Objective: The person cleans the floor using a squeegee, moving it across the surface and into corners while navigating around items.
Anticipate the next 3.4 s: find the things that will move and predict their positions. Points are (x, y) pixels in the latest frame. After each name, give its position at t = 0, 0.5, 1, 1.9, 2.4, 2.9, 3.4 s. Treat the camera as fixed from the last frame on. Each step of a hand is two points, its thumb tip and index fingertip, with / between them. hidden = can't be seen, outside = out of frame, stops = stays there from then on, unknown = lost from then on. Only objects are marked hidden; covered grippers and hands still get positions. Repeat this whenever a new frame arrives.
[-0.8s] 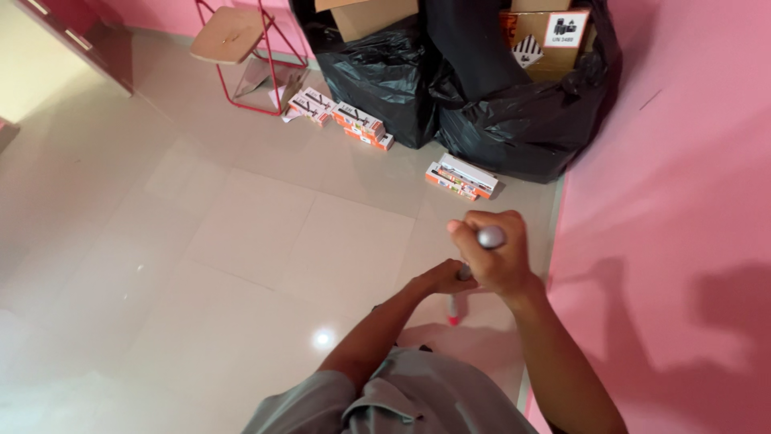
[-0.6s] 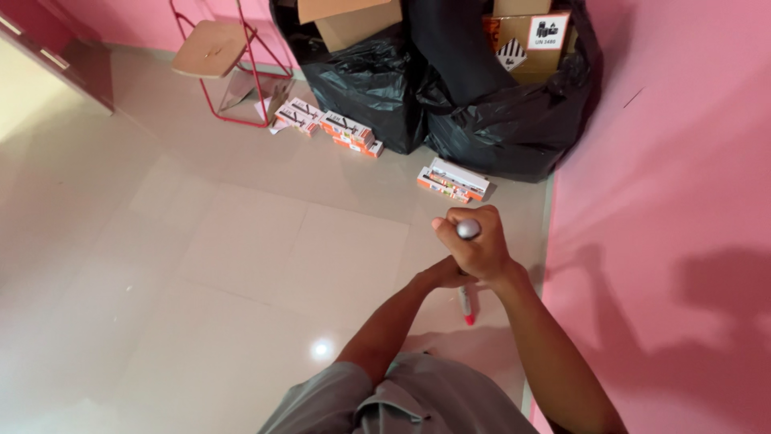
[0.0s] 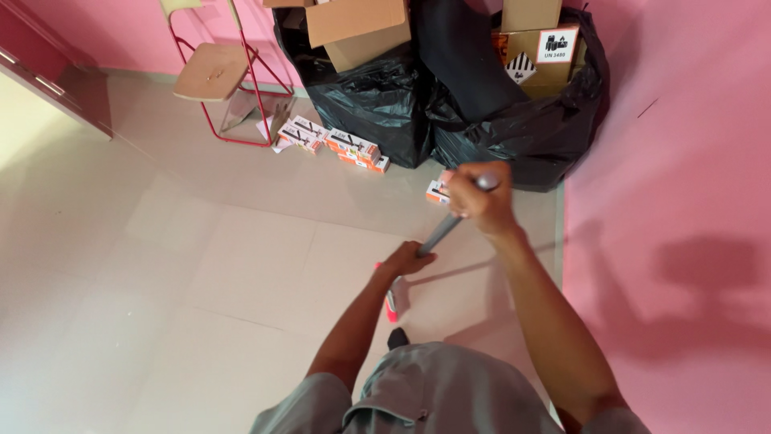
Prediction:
gray-handled squeegee with red head: (431, 242) (437, 231) (457, 223) (458, 186) (445, 198) (407, 174) (418, 193)
left hand: (447, 255)/(429, 261) (467, 240)/(452, 246) (467, 241)/(451, 249) (469, 200)/(463, 201) (469, 184)/(464, 185) (425, 191)/(415, 202) (443, 183)/(440, 167)
right hand: (445, 178)/(465, 207) (410, 164)/(433, 186) (478, 153)/(494, 182) (490, 104)/(508, 131) (399, 141)/(423, 154) (403, 92)/(425, 118) (372, 130)/(396, 143)

